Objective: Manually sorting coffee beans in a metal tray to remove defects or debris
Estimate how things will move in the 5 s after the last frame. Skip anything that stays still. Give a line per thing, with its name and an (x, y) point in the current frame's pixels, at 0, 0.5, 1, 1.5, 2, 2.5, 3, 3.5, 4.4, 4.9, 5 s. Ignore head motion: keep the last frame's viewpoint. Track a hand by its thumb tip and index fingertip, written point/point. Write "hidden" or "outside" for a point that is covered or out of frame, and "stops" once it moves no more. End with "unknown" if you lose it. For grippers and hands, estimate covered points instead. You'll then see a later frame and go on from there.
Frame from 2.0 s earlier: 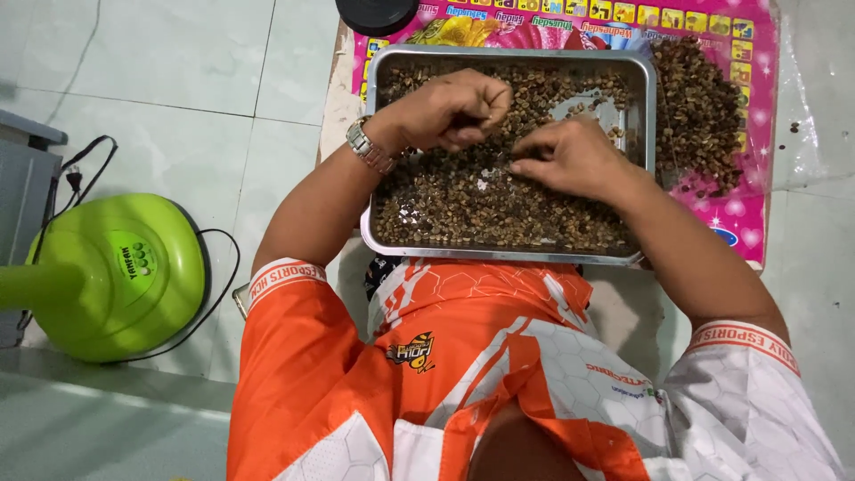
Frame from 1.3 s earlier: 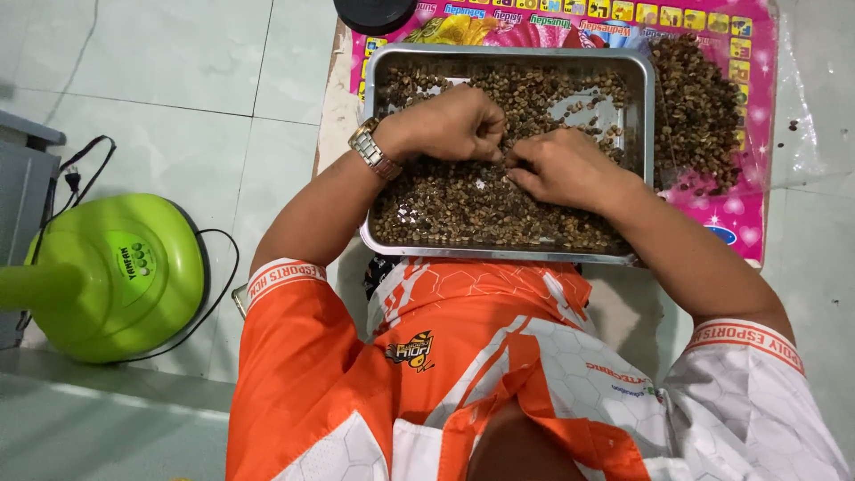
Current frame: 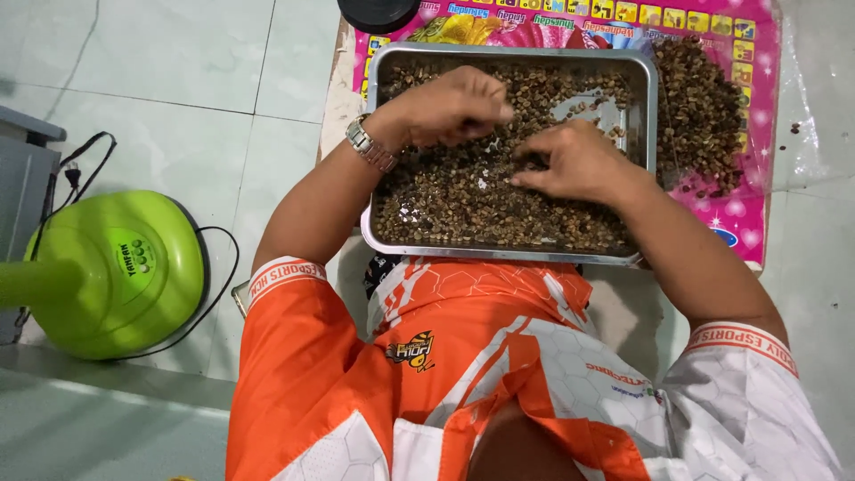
left hand: (506, 116)/(482, 121) (478, 162)/(479, 162) (491, 142)/(491, 143) (484, 170)/(488, 164) (500, 138)/(493, 141) (501, 145)/(485, 141) (477, 174)/(475, 176) (486, 138)/(493, 135) (503, 154)/(488, 157) (489, 181)/(479, 169) (480, 200)/(486, 182)
right hand: (521, 178)/(519, 157) (523, 167)/(524, 163) (550, 122)/(556, 138) (518, 183)/(511, 163) (523, 173)/(516, 170) (558, 130)/(552, 133) (520, 173)/(519, 165) (517, 179)/(521, 175) stops

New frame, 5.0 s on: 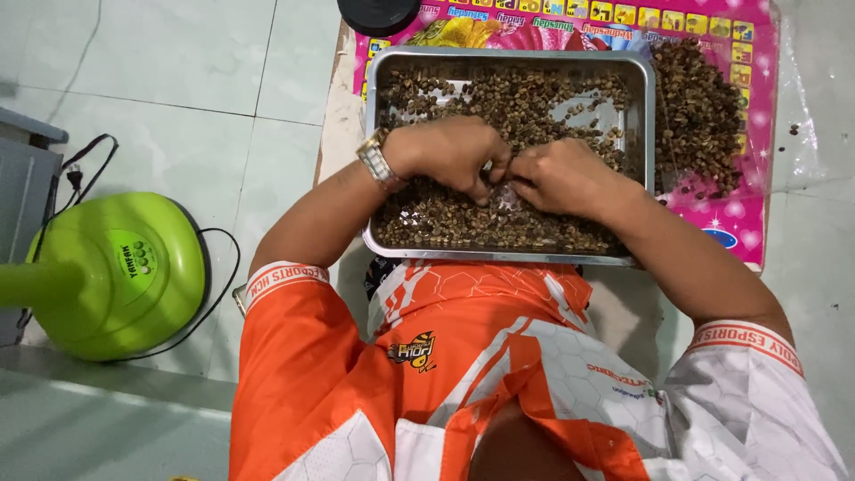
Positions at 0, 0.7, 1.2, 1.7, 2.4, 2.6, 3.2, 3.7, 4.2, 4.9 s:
left hand: (481, 202)/(488, 183) (512, 162)/(488, 161) (503, 162)/(480, 155) (481, 181)/(479, 179) (502, 135)/(487, 145) (514, 122)/(476, 128) (510, 157)/(487, 156) (507, 163)/(489, 159) (492, 179)/(490, 166) (474, 181)/(473, 180)
right hand: (521, 187)/(518, 181) (513, 188)/(519, 183) (551, 141)/(549, 146) (524, 152)/(529, 159) (521, 169)/(523, 172) (552, 128)/(565, 143) (531, 145)/(525, 156) (522, 165)/(513, 153) (520, 184)/(521, 177) (534, 132)/(559, 163)

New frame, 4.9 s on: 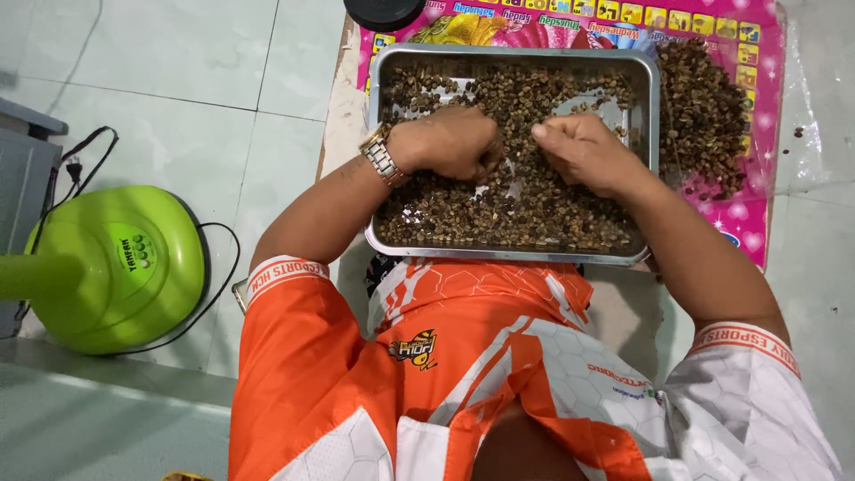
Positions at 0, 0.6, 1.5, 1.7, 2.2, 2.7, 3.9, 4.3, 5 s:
left hand: (476, 177)/(475, 177) (506, 108)/(498, 121) (478, 181)/(480, 173) (483, 175)/(480, 176) (504, 129)/(490, 139) (516, 140)/(477, 138) (493, 98)/(485, 98) (490, 178)/(493, 168) (484, 188)/(481, 187)
right hand: (538, 128)/(562, 160) (519, 188)/(520, 179) (528, 151)/(531, 155) (546, 127)/(550, 139) (527, 154)/(534, 170) (523, 161)/(524, 171) (543, 144)/(542, 149) (535, 161)/(535, 168) (522, 198)/(521, 193)

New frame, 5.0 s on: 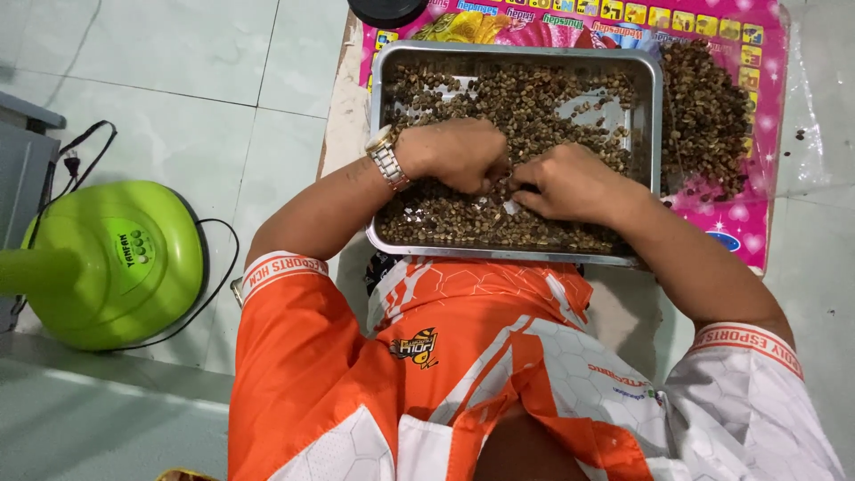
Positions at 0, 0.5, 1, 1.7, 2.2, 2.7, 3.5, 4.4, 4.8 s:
left hand: (484, 187)/(482, 186) (512, 137)/(484, 143) (479, 172)/(485, 168) (516, 121)/(491, 134) (498, 164)/(500, 152) (511, 142)/(495, 149) (487, 162)/(488, 161) (494, 168)/(487, 164) (497, 156)/(489, 162)
right hand: (522, 198)/(522, 193) (540, 134)/(557, 152) (513, 200)/(511, 186) (573, 124)/(557, 132) (515, 196)/(508, 175) (521, 189)/(520, 184) (530, 167)/(529, 161) (530, 159)/(533, 164) (529, 152)/(530, 155)

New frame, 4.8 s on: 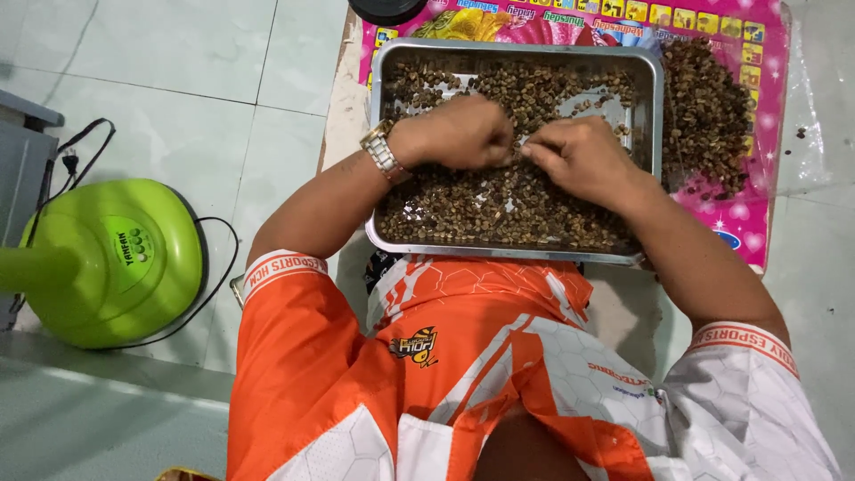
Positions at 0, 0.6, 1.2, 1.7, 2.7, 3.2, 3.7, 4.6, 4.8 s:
left hand: (498, 155)/(490, 161) (520, 111)/(476, 126) (534, 103)/(493, 116) (743, 59)/(723, 76) (433, 75)/(445, 49) unknown
right hand: (531, 151)/(532, 154) (688, 38)/(689, 71) (628, 124)/(631, 104) (583, 151)/(592, 133) (659, 153)/(677, 147) (679, 156)/(672, 154) (694, 134)/(710, 118) (542, 152)/(540, 140) (558, 123)/(557, 132)

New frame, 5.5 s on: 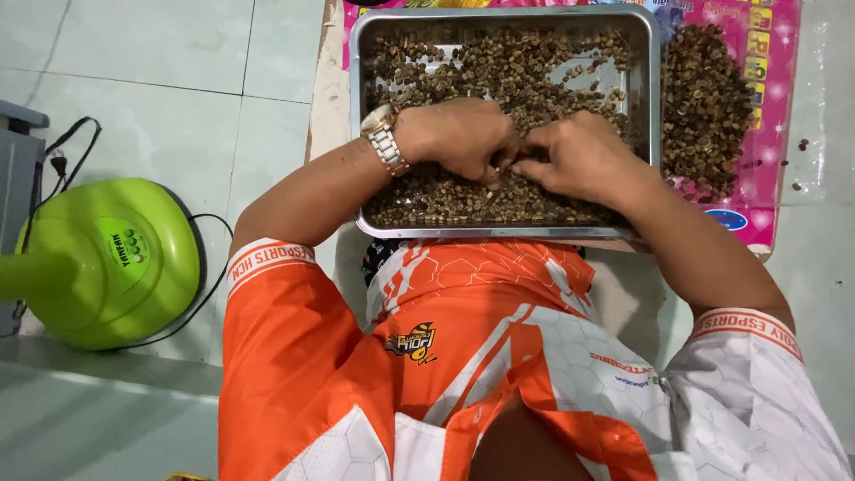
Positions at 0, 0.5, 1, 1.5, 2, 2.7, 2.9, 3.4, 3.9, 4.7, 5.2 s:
left hand: (488, 188)/(489, 174) (481, 34)/(507, 32) (495, 37)/(507, 30) (465, 138)/(473, 132) (487, 123)/(484, 128) (484, 168)/(480, 165) (501, 138)/(498, 135) (498, 116)/(491, 118) (474, 137)/(472, 145) (501, 148)/(471, 142) (497, 152)/(475, 144)
right hand: (528, 169)/(531, 161) (537, 130)/(538, 113) (534, 137)/(540, 113) (535, 140)/(542, 107) (534, 127)/(535, 128) (521, 166)/(522, 153) (522, 161)/(523, 162) (548, 99)/(551, 117) (526, 166)/(517, 142) (548, 102)/(580, 139) (378, 421)/(346, 423)

